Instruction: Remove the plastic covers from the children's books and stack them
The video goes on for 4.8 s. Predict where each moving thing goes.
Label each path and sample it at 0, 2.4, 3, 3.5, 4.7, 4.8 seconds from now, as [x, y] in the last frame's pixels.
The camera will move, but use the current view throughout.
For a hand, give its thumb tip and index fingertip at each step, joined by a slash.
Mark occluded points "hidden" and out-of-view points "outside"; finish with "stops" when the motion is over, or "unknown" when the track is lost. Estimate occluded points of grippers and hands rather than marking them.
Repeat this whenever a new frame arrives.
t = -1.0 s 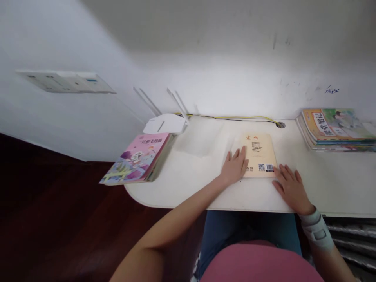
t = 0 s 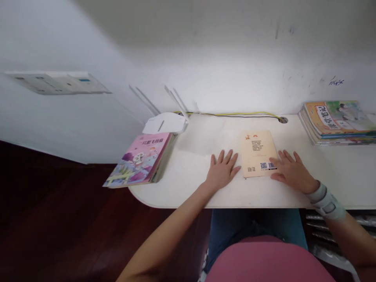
yellow children's picture book: [259, 154] [254, 154] [244, 157] [244, 156] [247, 159] [248, 159]
left hand: [239, 167]/[238, 155] [269, 176]/[282, 163] [269, 172]/[270, 163] [275, 171]/[276, 158] [279, 174]/[279, 161] [280, 174]/[280, 161]

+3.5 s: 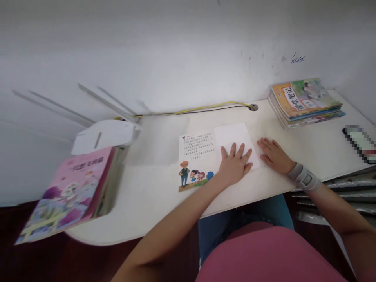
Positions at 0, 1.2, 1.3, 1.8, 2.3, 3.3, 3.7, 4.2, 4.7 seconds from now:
yellow children's picture book: [216, 157] [220, 159] [220, 159] [222, 157] [224, 156] [225, 154] [226, 154] stops
left hand: [251, 164]/[251, 151] [256, 167]/[255, 153] [256, 167]/[255, 152] [258, 165]/[255, 149] [260, 165]/[256, 148] [237, 163]/[234, 146] unknown

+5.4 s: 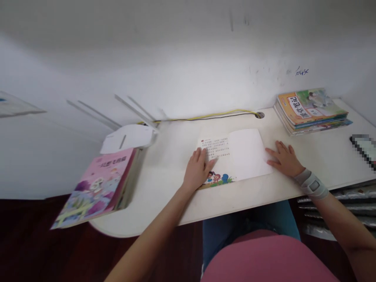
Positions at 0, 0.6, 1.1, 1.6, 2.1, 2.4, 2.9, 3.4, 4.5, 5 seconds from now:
yellow children's picture book: [230, 158] [233, 158] [234, 157] [236, 157] [237, 156] [239, 155] [242, 153] [243, 154] [246, 154] [247, 154]
left hand: [215, 160]/[206, 149] [230, 166]/[223, 149] [257, 167]/[254, 150] [262, 166]/[257, 149] [248, 167]/[240, 150] [251, 167]/[246, 151] [253, 166]/[251, 150] [256, 165]/[253, 150] [257, 165]/[255, 150] [257, 165]/[251, 147]
right hand: [269, 161]/[267, 149] [269, 160]/[268, 148] [267, 162]/[267, 149] [266, 162]/[266, 149] [277, 165]/[275, 151] [276, 166]/[273, 153] unknown

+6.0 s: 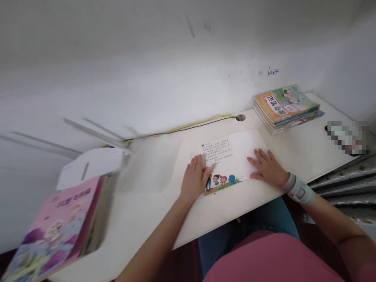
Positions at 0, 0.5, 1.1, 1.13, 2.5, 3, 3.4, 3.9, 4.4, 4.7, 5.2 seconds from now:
yellow children's picture book: [233, 161] [235, 161] [237, 160] [238, 160] [242, 150] [250, 156] [253, 155] [243, 162] [245, 158] [242, 159] [246, 158]
clear plastic book cover: [226, 164] [226, 164] [226, 164] [226, 164] [218, 158] [225, 165] [229, 163] [229, 163] [226, 165] stops
left hand: [210, 167]/[201, 155] [209, 172]/[202, 161] [211, 172]/[206, 161] [211, 172]/[206, 161] [208, 154]/[212, 160] [211, 172]/[212, 163] [242, 174]/[237, 162] [242, 177]/[242, 165] [217, 168]/[211, 156] [219, 169]/[209, 156] [221, 170]/[211, 157]
right hand: [250, 176]/[248, 158] [252, 174]/[251, 157] [239, 185]/[237, 164] [239, 184]/[237, 164] [256, 162]/[249, 143] [267, 158]/[267, 149] [273, 157]/[265, 146] [220, 173]/[212, 155] [227, 166]/[220, 158] [223, 170]/[217, 162] [225, 147]/[224, 132]

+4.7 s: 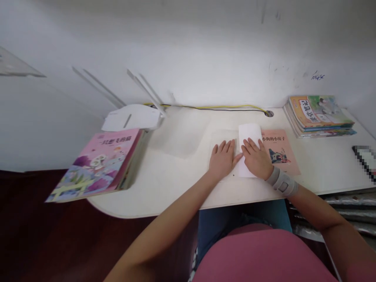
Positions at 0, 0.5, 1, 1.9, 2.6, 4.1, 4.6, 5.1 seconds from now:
yellow children's picture book: [265, 152] [266, 153] [264, 154] [265, 158] [266, 160] [266, 155] [264, 155] [262, 155]
left hand: [240, 154]/[233, 141] [242, 156]/[234, 142] [239, 142]/[236, 137] [237, 138]/[236, 132] [237, 139]/[236, 132] [225, 141]/[226, 134] stops
right hand: [246, 156]/[241, 148] [250, 137]/[252, 123] [248, 139]/[250, 131] [248, 142]/[252, 137] [249, 145]/[254, 139] [253, 181]/[250, 157] [258, 159]/[255, 141] [251, 158]/[255, 137]

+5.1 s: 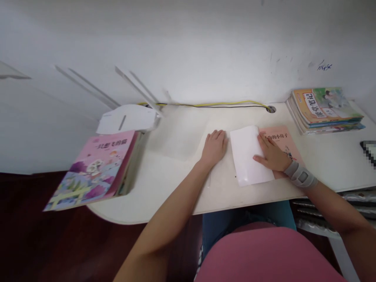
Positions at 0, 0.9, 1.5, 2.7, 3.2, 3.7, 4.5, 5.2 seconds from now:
clear plastic book cover: [244, 157] [245, 157] [246, 157] [255, 147] [268, 150] [267, 153] [264, 155] [263, 152]
left hand: [225, 140]/[225, 133] [224, 138]/[225, 133] [223, 138]/[225, 132] [230, 139]/[229, 127] [243, 141]/[240, 138] unknown
right hand: [254, 157]/[257, 135] [248, 157]/[254, 138] [244, 160]/[251, 142] [283, 163]/[277, 163] [294, 152]/[284, 161] [289, 153]/[282, 156] [285, 135]/[283, 134] [276, 130]/[273, 121]

